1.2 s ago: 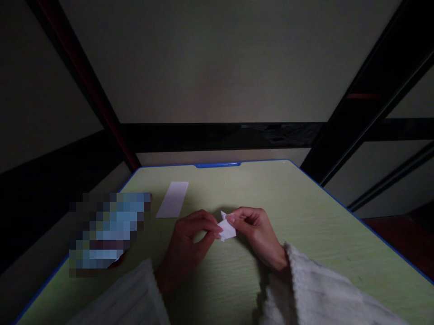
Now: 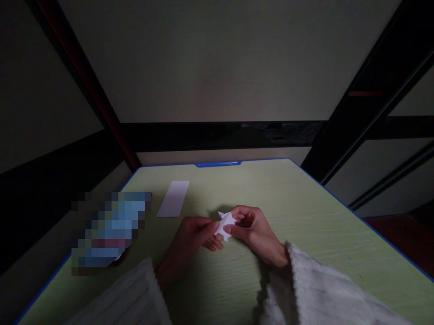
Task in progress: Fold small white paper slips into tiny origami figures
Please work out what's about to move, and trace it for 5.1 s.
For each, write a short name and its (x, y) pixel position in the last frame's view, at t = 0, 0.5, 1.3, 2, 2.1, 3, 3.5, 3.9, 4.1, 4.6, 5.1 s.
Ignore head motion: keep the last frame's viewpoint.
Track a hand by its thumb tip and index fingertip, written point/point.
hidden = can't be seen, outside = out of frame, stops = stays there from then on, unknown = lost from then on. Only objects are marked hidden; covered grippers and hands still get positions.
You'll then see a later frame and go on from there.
small white origami figure: (225, 224) (225, 227) (229, 232) (228, 233) (229, 231) (230, 232) (223, 216) (220, 223) (221, 222) (223, 227) (222, 227)
left hand: (223, 225)/(224, 237) (225, 229)/(224, 243) (226, 231)/(225, 246) (223, 230)/(224, 237) (223, 231)/(225, 235) (224, 232)/(222, 250) (217, 219)/(217, 235) (221, 223)/(217, 230) (220, 221)/(216, 234) (221, 220)/(219, 230) (216, 219)/(219, 228)
right hand: (222, 232)/(226, 224) (220, 229)/(226, 226) (227, 216)/(230, 230) (224, 219)/(229, 231) (226, 216)/(230, 229) (226, 217)/(230, 233) (220, 227)/(231, 222) (222, 224)/(228, 227) (221, 225)/(226, 222) (223, 224)/(220, 227) (225, 223)/(219, 224)

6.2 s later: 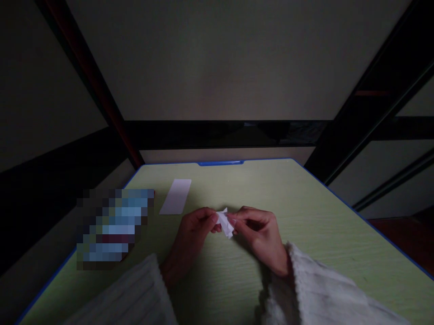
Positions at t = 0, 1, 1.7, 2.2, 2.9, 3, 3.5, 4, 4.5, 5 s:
left hand: (220, 216)/(220, 224) (219, 217)/(221, 227) (219, 218)/(220, 229) (214, 214)/(215, 227) (219, 217)/(222, 224) (218, 217)/(221, 224) (219, 216)/(222, 221) (225, 221)/(228, 223) (227, 223)/(229, 227) (225, 222)/(226, 224)
right hand: (230, 221)/(223, 219) (230, 225)/(223, 229) (230, 225)/(221, 231) (226, 227)/(217, 225) (229, 222)/(220, 219) (231, 223)/(220, 220) (234, 222)/(220, 223) (229, 217)/(222, 218) (231, 225)/(221, 223) (228, 228)/(226, 229)

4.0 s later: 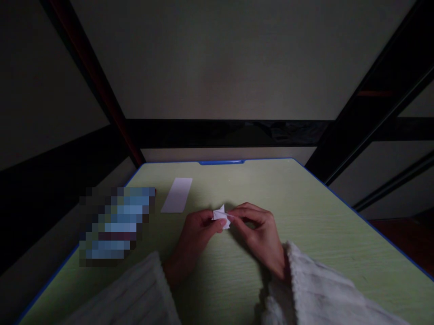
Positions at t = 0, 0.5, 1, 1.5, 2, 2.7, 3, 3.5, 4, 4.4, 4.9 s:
left hand: (227, 220)/(229, 221) (228, 222)/(231, 225) (226, 220)/(227, 222) (226, 218)/(229, 220) (222, 216)/(223, 219) (224, 217)/(225, 221) (224, 217)/(226, 221) (225, 219)/(228, 224) (223, 220)/(225, 228) (223, 222)/(223, 229) (223, 219)/(221, 232)
right hand: (231, 216)/(223, 216) (233, 223)/(222, 221) (229, 226)/(228, 228) (228, 227)/(227, 228) (230, 226)/(222, 227) (224, 217)/(227, 225) (224, 218)/(226, 226) (227, 215)/(229, 224) (226, 215)/(228, 229) (227, 216)/(231, 231) (222, 222)/(229, 230)

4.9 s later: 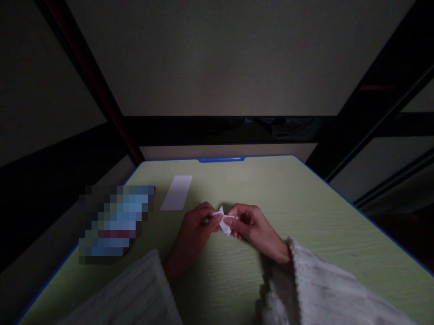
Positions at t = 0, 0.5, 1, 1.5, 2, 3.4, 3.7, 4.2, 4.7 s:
small white origami figure: (224, 220) (223, 217) (225, 219) (223, 220) (226, 229) (223, 216) stops
left hand: (222, 216)/(220, 229) (220, 214)/(219, 225) (222, 214)/(221, 228) (218, 213)/(219, 225) (221, 219)/(220, 234) (215, 209)/(215, 223) (218, 213)/(217, 227) (219, 214)/(218, 226) (222, 213)/(222, 223)
right hand: (222, 219)/(229, 227) (222, 216)/(227, 225) (225, 217)/(229, 226) (224, 219)/(228, 227) (224, 222)/(229, 231) (230, 212)/(229, 219) (226, 217)/(227, 222) stops

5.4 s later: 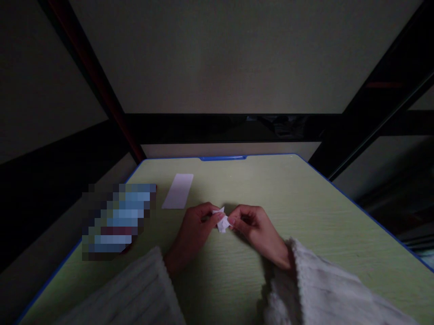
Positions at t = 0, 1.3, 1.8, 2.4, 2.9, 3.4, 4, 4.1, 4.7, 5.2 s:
small white origami figure: (222, 221) (235, 196) (234, 194) (232, 180) (230, 173) stops
left hand: (224, 214)/(224, 221) (219, 213)/(213, 199) (220, 212)/(215, 201) (220, 214)/(218, 207) (201, 208)/(200, 200) (189, 203)/(188, 193) (187, 204)/(189, 196) (187, 204)/(190, 197) (190, 208)/(198, 201) (187, 206)/(200, 202)
right hand: (228, 219)/(229, 227) (250, 211)/(244, 204) (238, 210)/(236, 208) (226, 203)/(226, 188) (230, 203)/(228, 199) (229, 207)/(224, 206) stops

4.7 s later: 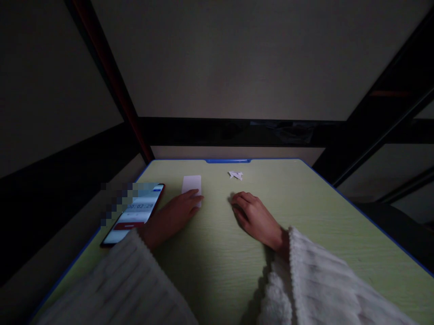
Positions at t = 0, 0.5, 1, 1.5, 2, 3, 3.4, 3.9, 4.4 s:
white paper slip: (192, 188) (193, 187) (189, 189) (188, 188) (235, 192) (234, 212) (240, 219) (238, 216) (240, 215)
stack of white paper slips: hidden hidden hidden (199, 201) (196, 183) stops
left hand: (198, 207)/(205, 201) (195, 205)/(207, 202) (199, 206)/(204, 204) (193, 201)/(197, 205) (226, 209)/(223, 212) (224, 209)/(224, 212) (232, 216)/(236, 220) (232, 215)/(232, 205) (233, 214)/(233, 203)
right hand: (235, 208)/(230, 207) (235, 209)/(231, 208) (234, 209)/(229, 209) (235, 211)/(230, 210) (255, 211)/(259, 216) (248, 222)/(249, 229) (246, 214)/(252, 222) stops

